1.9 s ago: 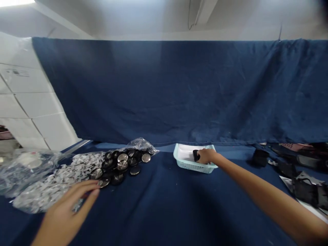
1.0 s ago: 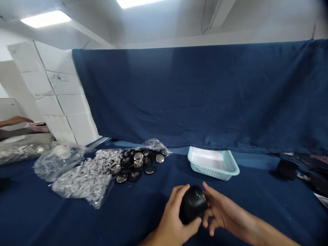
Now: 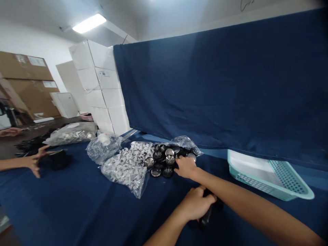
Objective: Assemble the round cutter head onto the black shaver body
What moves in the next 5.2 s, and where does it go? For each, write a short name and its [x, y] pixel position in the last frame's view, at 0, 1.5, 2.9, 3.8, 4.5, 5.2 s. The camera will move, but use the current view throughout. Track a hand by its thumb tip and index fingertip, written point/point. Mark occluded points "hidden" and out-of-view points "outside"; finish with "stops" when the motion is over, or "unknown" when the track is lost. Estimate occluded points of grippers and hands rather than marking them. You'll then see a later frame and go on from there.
black shaver body: [208, 208] [210, 214] [221, 193] [226, 191] [228, 194] [228, 195]
white cutter blade rotor: hidden hidden [242, 182] [244, 189] stops
left hand: [214, 198]/[215, 193] [216, 199]/[216, 195] [225, 195]/[212, 173] [225, 205]/[218, 181] [230, 207]/[217, 180] [232, 205]/[216, 178]
right hand: [175, 169]/[177, 164] [154, 152]/[150, 147] [246, 192]/[243, 186] [251, 201]/[246, 189] [252, 195]/[245, 192] [253, 190]/[243, 189]

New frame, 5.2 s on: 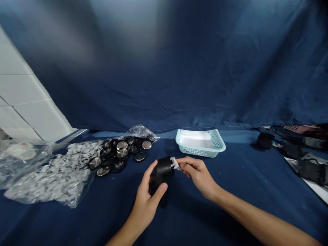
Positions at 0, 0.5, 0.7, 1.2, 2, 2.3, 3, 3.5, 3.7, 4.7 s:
white cutter blade rotor: [175, 163] [173, 165] [174, 166] [174, 167] [175, 167] [175, 168] [179, 171] [174, 170] [173, 170] [174, 173]
left hand: [164, 183]/[155, 162] [163, 181]/[156, 162] [163, 181]/[157, 162] [165, 181]/[158, 163] [164, 181]/[158, 162] [165, 186]/[157, 164] [160, 186]/[165, 173] [164, 187]/[158, 164] [165, 187]/[156, 163] [169, 194]/[160, 165]
right hand: [180, 163]/[174, 165] [178, 166]/[176, 166] [180, 166]/[176, 162] [181, 167]/[176, 168] [180, 167]/[176, 169] [179, 168]/[176, 170] [178, 172]/[176, 171] [177, 171]/[173, 172] [177, 170]/[172, 169] [177, 173]/[175, 173]

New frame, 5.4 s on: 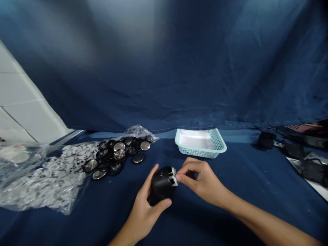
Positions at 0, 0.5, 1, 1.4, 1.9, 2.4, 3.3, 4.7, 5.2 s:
right hand: [177, 176]/[177, 180] [179, 175]/[178, 171] [183, 177]/[175, 176] [184, 178]/[177, 182] [181, 179]/[175, 180] [179, 179]/[176, 180] [180, 177]/[170, 174] [183, 177]/[171, 171] [185, 180]/[174, 177]

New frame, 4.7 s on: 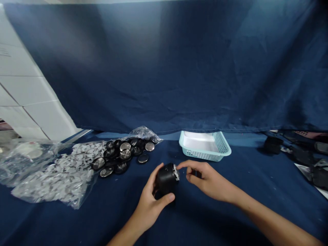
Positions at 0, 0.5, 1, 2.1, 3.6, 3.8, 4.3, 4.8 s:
right hand: [188, 177]/[176, 170] [190, 180]/[180, 177] [192, 180]/[177, 170] [192, 181]/[177, 171] [194, 183]/[179, 177] [194, 182]/[178, 177] [194, 181]/[180, 174] [193, 180]/[180, 180]

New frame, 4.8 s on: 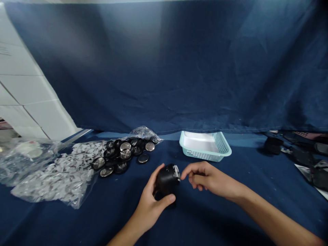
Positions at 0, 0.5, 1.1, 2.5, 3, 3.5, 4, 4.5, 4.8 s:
black shaver body: [167, 180] [167, 181] [167, 181] [168, 182] [167, 181] [167, 181] [168, 181] [167, 180] [163, 193]
white cutter blade rotor: [177, 172] [177, 173] [178, 174] [179, 175] [178, 174] [178, 174] [177, 173] [177, 172] [164, 167]
left hand: [174, 195]/[163, 166] [174, 196]/[163, 166] [174, 196]/[163, 166] [175, 197]/[164, 166] [175, 196]/[164, 166] [175, 195]/[163, 165] [175, 196]/[163, 166] [174, 194]/[164, 166] [157, 177]/[169, 173]
right hand: [194, 180]/[181, 180] [195, 182]/[179, 177] [194, 181]/[181, 177] [193, 179]/[183, 182] [195, 176]/[185, 180] [198, 178]/[182, 175] [200, 180]/[188, 185] [199, 179]/[192, 185] [189, 170]/[188, 176]

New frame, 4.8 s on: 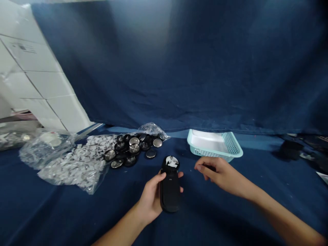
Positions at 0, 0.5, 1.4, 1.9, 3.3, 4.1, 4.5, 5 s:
black shaver body: [170, 187] [164, 195] [160, 189] [165, 197] [161, 137] [161, 133] [158, 136] [155, 133]
white cutter blade rotor: [172, 162] [166, 169] [163, 167] hidden [179, 132] [181, 134] [181, 139] [178, 134]
round black-rimmed metal mesh head: [151, 154] [151, 154] [169, 164] [172, 175] [192, 156] [195, 159] [202, 156] [199, 160]
left hand: [165, 171]/[176, 169] [155, 164]/[175, 173] [157, 162]/[164, 164] [164, 168]/[167, 167] [166, 122]/[167, 120] [166, 122]/[164, 116] [160, 129]/[158, 116] [162, 126]/[155, 115]
right hand: [198, 167]/[196, 173] [167, 157]/[166, 159] [168, 171]/[163, 154] [175, 185]/[167, 169] [199, 169]/[181, 135] [203, 169]/[183, 137] [210, 166]/[190, 130] [204, 172]/[186, 134]

